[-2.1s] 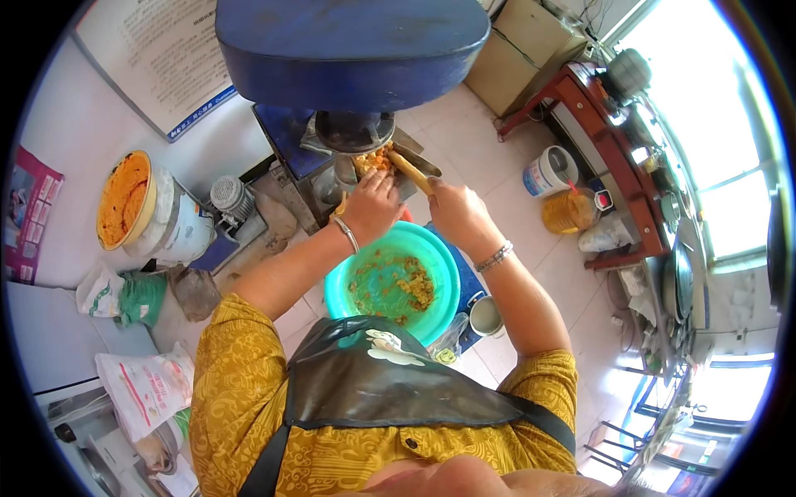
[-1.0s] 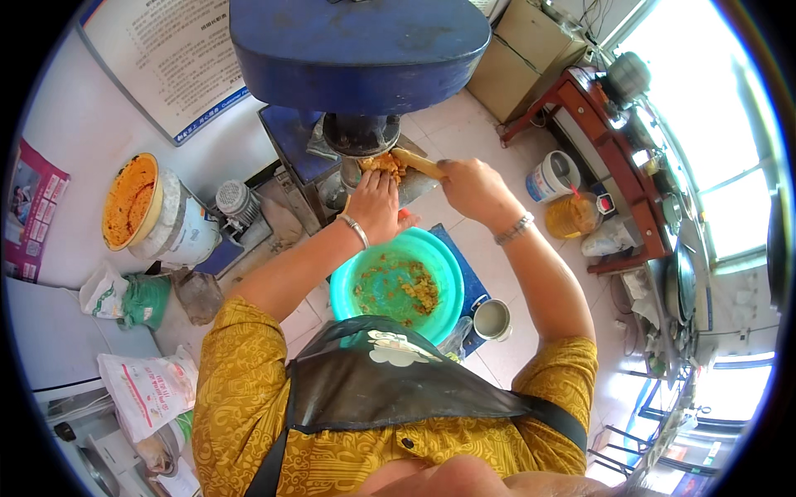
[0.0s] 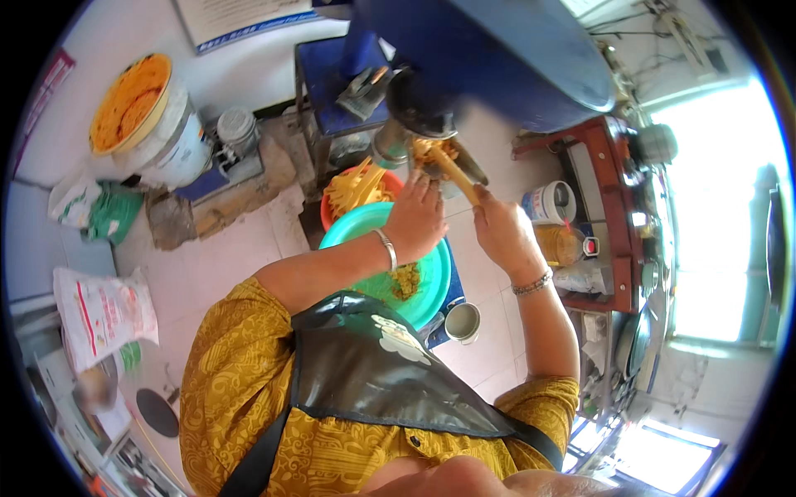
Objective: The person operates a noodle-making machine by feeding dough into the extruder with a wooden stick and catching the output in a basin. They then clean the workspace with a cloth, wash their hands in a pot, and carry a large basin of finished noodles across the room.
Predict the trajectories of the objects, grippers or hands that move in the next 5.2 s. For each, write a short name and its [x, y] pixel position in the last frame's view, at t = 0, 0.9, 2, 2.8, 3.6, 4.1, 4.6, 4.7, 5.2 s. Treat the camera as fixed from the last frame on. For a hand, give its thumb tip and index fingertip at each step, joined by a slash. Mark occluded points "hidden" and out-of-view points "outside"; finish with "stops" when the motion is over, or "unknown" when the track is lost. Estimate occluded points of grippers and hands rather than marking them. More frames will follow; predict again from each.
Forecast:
wooden stick: [456, 175] [455, 170] [453, 174] [454, 171] [484, 204] [451, 302] [447, 325] [447, 325] [446, 312]
large clump of yellow dough crumbs: [405, 281] [405, 281] [405, 281] [405, 281] [405, 281] [405, 281] [417, 287] [412, 295] [379, 301]
left hand: [447, 226]/[438, 192] [430, 188]/[424, 154] [447, 205]/[429, 164] [448, 191]/[431, 166] [435, 217]/[426, 197] [366, 252]/[364, 234] [412, 300]/[415, 279] [408, 309]/[411, 290] [388, 297]/[386, 307]
right hand: [486, 212]/[485, 192] [470, 198]/[470, 183] [466, 211]/[471, 187] [462, 211]/[465, 188] [499, 240]/[499, 218] [436, 320]/[442, 317] [422, 324]/[430, 322] stops

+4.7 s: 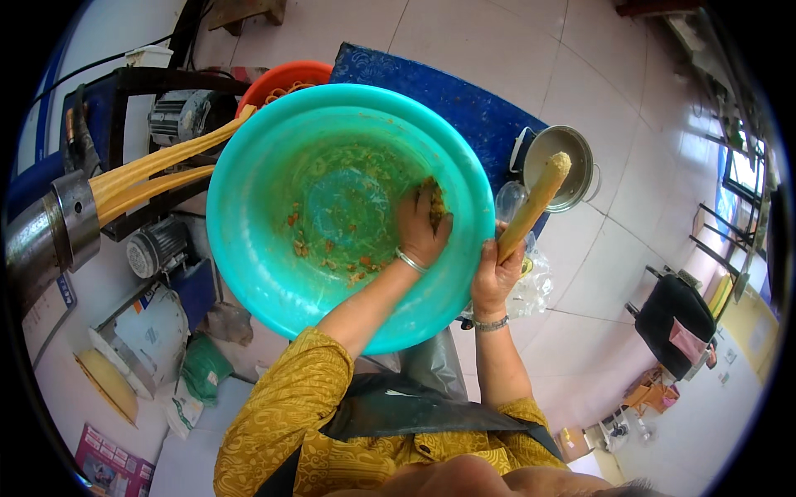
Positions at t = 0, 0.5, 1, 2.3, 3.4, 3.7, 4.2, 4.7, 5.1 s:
wooden stick: [532, 207] [513, 179] [327, 339] hidden hidden hidden hidden hidden hidden
teal plastic basin: [351, 219] [348, 215] [312, 306] [332, 278] stops
large clump of yellow dough crumbs: [433, 203] [399, 254] [282, 456] hidden hidden hidden hidden hidden hidden
left hand: [452, 215]/[431, 181] [409, 226]/[424, 234] [259, 371]/[330, 347] unknown
right hand: [488, 243]/[500, 225] [487, 232]/[497, 214] [494, 437]/[500, 422] unknown

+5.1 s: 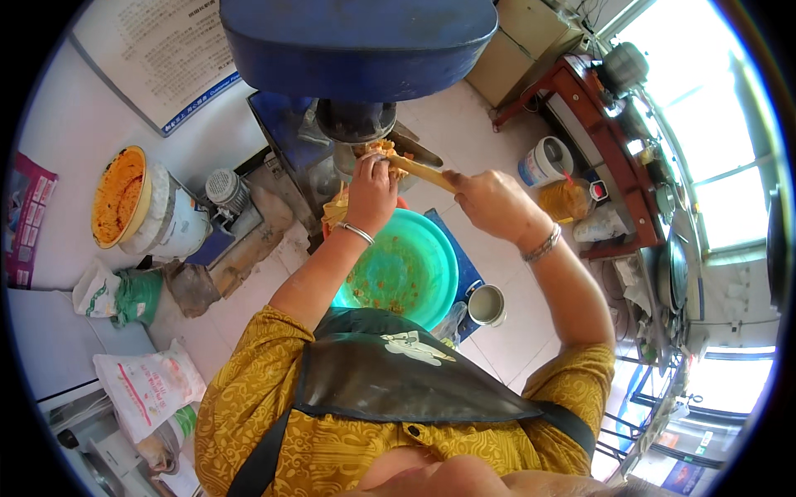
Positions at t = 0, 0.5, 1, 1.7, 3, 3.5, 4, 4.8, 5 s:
wooden stick: [423, 171] [395, 159] [430, 159] [420, 170] [399, 155] [410, 156] [405, 173] [429, 170] [399, 161]
large clump of yellow dough crumbs: [384, 154] [377, 153] [382, 152] [373, 153] [365, 150] [378, 159] [374, 172] [384, 158] [382, 157]
left hand: [392, 174]/[388, 164] [409, 187]/[394, 177] [418, 192]/[393, 158] [407, 213]/[390, 172] [412, 205]/[395, 161] [409, 209]/[389, 168] [361, 164]/[356, 149] [397, 183]/[371, 154] [408, 191]/[376, 157]
right hand: [465, 199]/[452, 179] [428, 179]/[415, 160] [459, 178]/[452, 168] [460, 189]/[450, 172] [428, 181]/[423, 167] [439, 172]/[432, 159] [440, 200]/[430, 176] [450, 190]/[445, 176] [419, 190]/[421, 173]

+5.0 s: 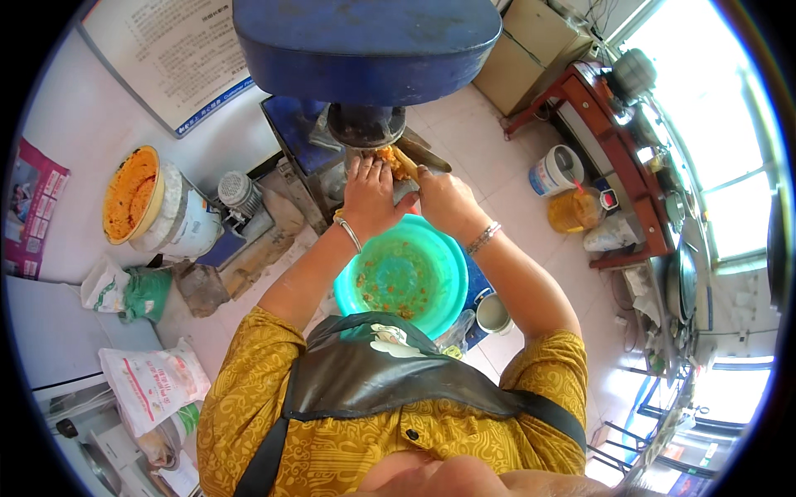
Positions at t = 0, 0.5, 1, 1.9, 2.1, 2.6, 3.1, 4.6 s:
wooden stick: [408, 165] [420, 172] [422, 172] [421, 169] [423, 171] [431, 171] [407, 168] [444, 303]
large clump of yellow dough crumbs: [391, 160] [390, 154] [380, 160] [380, 160] [380, 160] [377, 158] [375, 164] hidden
left hand: [416, 194]/[385, 161] [411, 185]/[394, 162] [412, 227]/[390, 188] [377, 175]/[375, 181] [343, 171]/[353, 181] [365, 160]/[393, 155] [363, 154]/[393, 148] [362, 283]/[355, 286]
right hand: [427, 194]/[429, 178] [449, 197]/[445, 177] [451, 192]/[446, 177] [447, 198]/[443, 178] [450, 197]/[445, 175] [451, 196]/[447, 179] [433, 194]/[430, 175] [439, 326]/[446, 321]

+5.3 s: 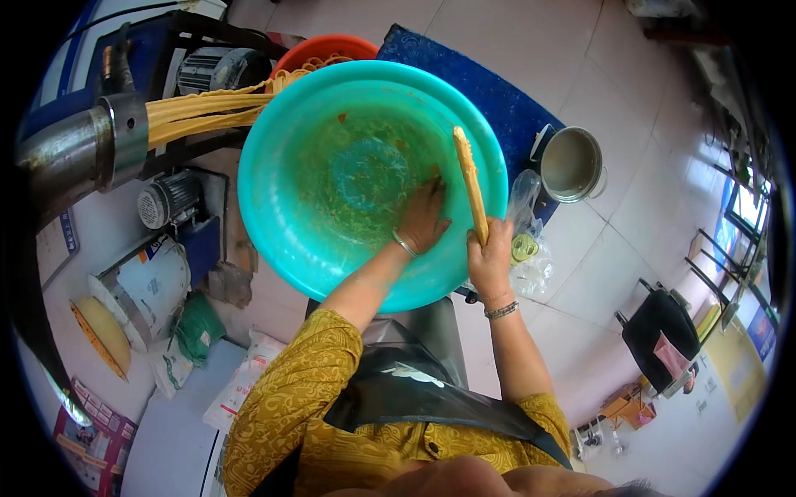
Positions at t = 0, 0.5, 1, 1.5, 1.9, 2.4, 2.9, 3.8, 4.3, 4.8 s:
wooden stick: [471, 185] [468, 179] [437, 172] [429, 165] [431, 164] [506, 135] [490, 181] hidden hidden hidden
teal plastic basin: [373, 185] [367, 183] [355, 202] [348, 206] [352, 201] [343, 218] [337, 236] [323, 234] stops
small handful of dough scraps: [411, 222] [420, 212] [371, 247] [335, 273] [354, 260] [103, 456] [62, 364] [46, 233] [61, 179] [49, 245]
left hand: [449, 220]/[440, 183] [438, 171]/[439, 150] [382, 263]/[383, 253] [352, 279]/[344, 280] [371, 231]/[373, 243] unknown
right hand: [475, 236]/[483, 222] [473, 230]/[479, 217] [462, 222]/[468, 205] [459, 213]/[464, 198] [451, 218]/[460, 202] [508, 224]/[526, 194] [503, 275]/[519, 242] unknown

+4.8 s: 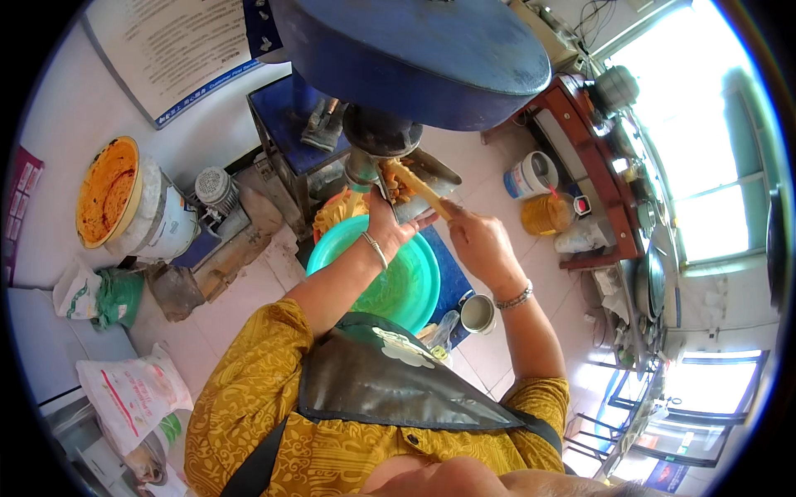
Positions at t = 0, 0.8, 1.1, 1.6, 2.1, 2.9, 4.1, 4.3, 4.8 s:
wooden stick: [419, 188] [428, 220] [409, 185] [450, 203] [422, 188] [416, 186] [418, 299] stops
small handful of dough scraps: [397, 183] [402, 179] [405, 169] [407, 171] [402, 174] [409, 169] hidden hidden hidden
left hand: [382, 177]/[416, 173] [380, 180]/[416, 175] [378, 177]/[414, 170] [384, 177]/[422, 171] [384, 178]/[415, 170] [386, 188]/[421, 174] [342, 307]/[342, 315] [336, 272]/[333, 272] [344, 310]/[337, 312]
right hand: [457, 225]/[446, 202] [472, 248]/[457, 227] [446, 214]/[431, 192] [469, 243]/[467, 215] [453, 223]/[444, 204] [457, 216]/[441, 194] [412, 326]/[423, 311] stops

